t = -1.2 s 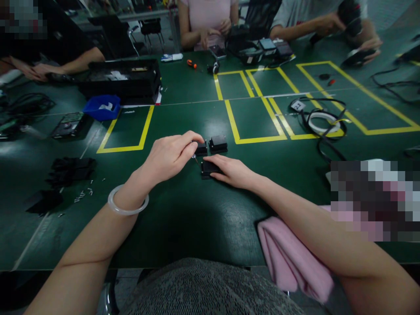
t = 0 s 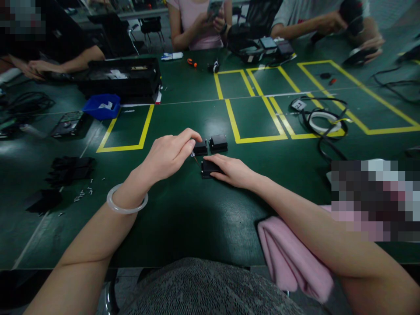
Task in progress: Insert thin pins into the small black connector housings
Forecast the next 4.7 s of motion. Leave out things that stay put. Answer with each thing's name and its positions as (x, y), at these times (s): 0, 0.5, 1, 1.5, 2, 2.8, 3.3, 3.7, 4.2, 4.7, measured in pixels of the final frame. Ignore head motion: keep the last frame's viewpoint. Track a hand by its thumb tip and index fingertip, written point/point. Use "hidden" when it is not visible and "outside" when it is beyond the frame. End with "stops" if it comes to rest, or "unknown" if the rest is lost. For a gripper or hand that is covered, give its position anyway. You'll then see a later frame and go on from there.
left hand: (192, 141)/(199, 142) (193, 140)/(198, 140) (191, 142)/(199, 140) (194, 142)/(201, 141) (194, 142)/(201, 140) (192, 142)/(198, 141) (192, 143)/(199, 140) (190, 144)/(199, 143) (193, 142)/(201, 134) (193, 141)/(201, 133)

